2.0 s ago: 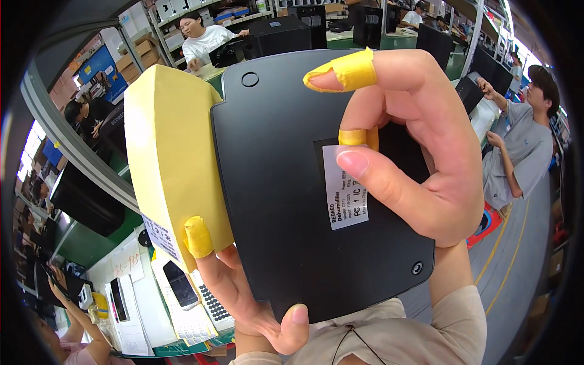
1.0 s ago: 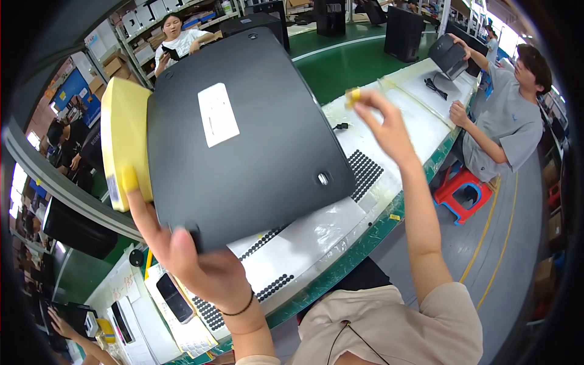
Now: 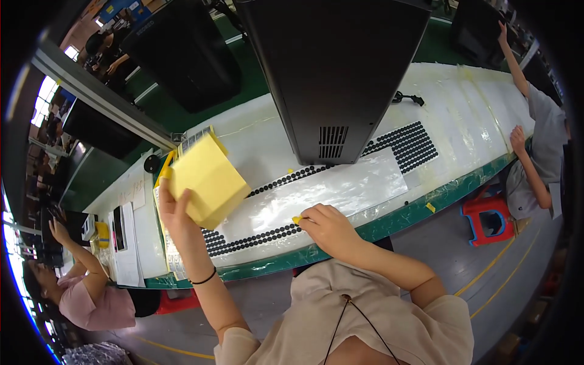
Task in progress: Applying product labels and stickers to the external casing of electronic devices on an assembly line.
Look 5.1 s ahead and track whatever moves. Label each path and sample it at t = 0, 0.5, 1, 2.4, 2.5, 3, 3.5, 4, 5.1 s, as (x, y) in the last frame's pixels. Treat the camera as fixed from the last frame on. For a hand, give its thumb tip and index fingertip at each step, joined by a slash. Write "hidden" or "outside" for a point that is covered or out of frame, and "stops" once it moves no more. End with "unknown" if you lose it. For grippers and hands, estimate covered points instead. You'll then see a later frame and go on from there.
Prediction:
black dehumidifier: (333, 73) (333, 73) (333, 73) (333, 73) (333, 73) (333, 73) (333, 73) (333, 73) (321, 42)
yellow label backing sheet: (206, 181) (194, 208) (183, 218) stops
round black rubber foot pad: hidden hidden hidden hidden hidden (393, 15) (385, 15) (378, 15) (409, 102)
round black rubber foot pad: hidden hidden hidden hidden hidden outside outside (257, 5) (240, 100)
left hand: (186, 191)/(168, 173) (195, 218)/(167, 216) (304, 239)/(309, 230) (287, 198)/(279, 196) (277, 188)/(269, 184) outside (248, 7)/(244, 6) (243, 53)/(250, 8) (233, 150)/(224, 106)
right hand: (309, 229)/(304, 225) (307, 227)/(304, 223) (346, 177)/(350, 173) outside (421, 0)/outside (418, 6)/outside (409, 1)/(420, 1) outside outside

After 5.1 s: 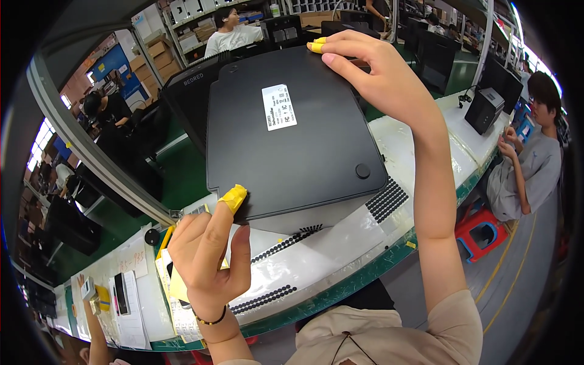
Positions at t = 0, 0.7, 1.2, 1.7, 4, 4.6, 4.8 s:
black dehumidifier: (292, 137) (304, 188) (309, 196) (308, 205) (169, 136) (186, 141) (181, 138)
silver product label: (278, 107) (296, 180) (301, 199) (301, 218) (161, 133) (184, 138) (176, 131)
round black rubber foot pad: (362, 171) (383, 268) (383, 283) (381, 299) hidden hidden hidden
round black rubber foot pad: (241, 194) (261, 295) (267, 311) (270, 323) (163, 202) (187, 196) (180, 186)
left hand: (238, 229)/(233, 201) (183, 184)/(95, 139) (213, 106)/(194, 57) (198, 130)/(208, 87) (226, 154)/(220, 132) (225, 165)/(221, 150) (226, 178)/(230, 163)
right hand: (331, 58)/(324, 51) (336, 64)/(314, 46) (344, 73)/(325, 55) (344, 82)/(330, 62) (215, 171)/(220, 151) (228, 161)/(234, 147) (214, 147)/(219, 137)

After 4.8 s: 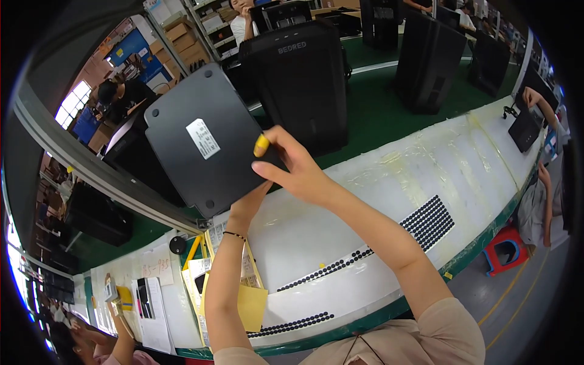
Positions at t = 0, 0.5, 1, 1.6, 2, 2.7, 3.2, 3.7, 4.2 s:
black dehumidifier: (208, 141) (207, 119) (220, 113) (232, 112) stops
black dehumidifier: (299, 89) (299, 89) (299, 89) (299, 89) (330, 86) (378, 167) (384, 183) (374, 200) (375, 222)
yellow label backing sheet: (250, 307) (250, 307) (250, 307) (250, 307) (250, 307) (250, 307) (250, 307) (250, 307) (235, 299)
silver product label: (203, 139) (181, 82) (193, 67) (201, 61) (201, 61) (201, 61) (201, 61) hidden hidden
left hand: (261, 184)/(266, 168) (303, 208)/(296, 191) (304, 207)/(296, 190) (304, 206)/(297, 188) (299, 205)/(291, 189) (306, 166)/(327, 158) (332, 186)/(304, 146) (366, 255)/(290, 200) (226, 309)/(201, 307)
right hand: (254, 170)/(260, 158) (205, 84)/(211, 78) (208, 63)/(220, 54) (324, 13)/(333, 1) (333, 28)/(366, 24) (437, 98)/(404, 105) (428, 152)/(418, 141) (394, 148)/(393, 132) (421, 238)/(423, 210)

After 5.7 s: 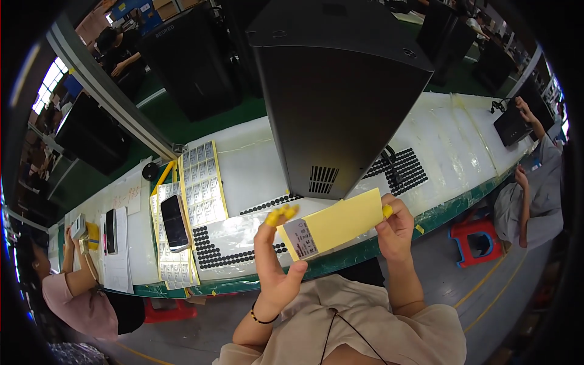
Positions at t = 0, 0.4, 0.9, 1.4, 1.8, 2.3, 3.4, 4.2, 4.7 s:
black dehumidifier: (338, 96) (338, 96) (338, 96) (338, 96) (333, 77) (326, 73) (334, 150) stops
yellow label backing sheet: (333, 224) (336, 220) (313, 218) (331, 203) (328, 136) (333, 159) hidden hidden hidden
silver product label: (300, 238) (320, 233) (331, 234) (348, 252) (365, 228) hidden (365, 143) (360, 140) (353, 147)
left hand: (304, 258)/(278, 220) (314, 237)/(314, 232) (326, 234)/(325, 228) (287, 200)/(286, 200) (276, 98)/(265, 108) (278, 126)/(267, 140) (280, 297)/(264, 286) (292, 315)/(268, 293) (283, 325)/(259, 297)
right hand: (375, 224)/(379, 219) (365, 223)/(372, 211) (340, 227)/(340, 220) (355, 252)/(359, 252) (379, 230)/(385, 229) (501, 186)/(499, 178) (378, 91)/outside (370, 90)/outside (369, 104)/outside

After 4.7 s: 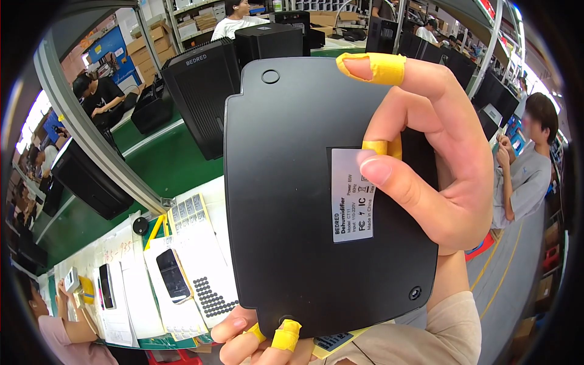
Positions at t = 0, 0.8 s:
black dehumidifier: (327, 196) (312, 152)
silver product label: (353, 195) (320, 114)
left hand: (316, 339)/(288, 323) (288, 269)/(267, 265)
right hand: (359, 165)/(355, 58) (434, 190)/(395, 122)

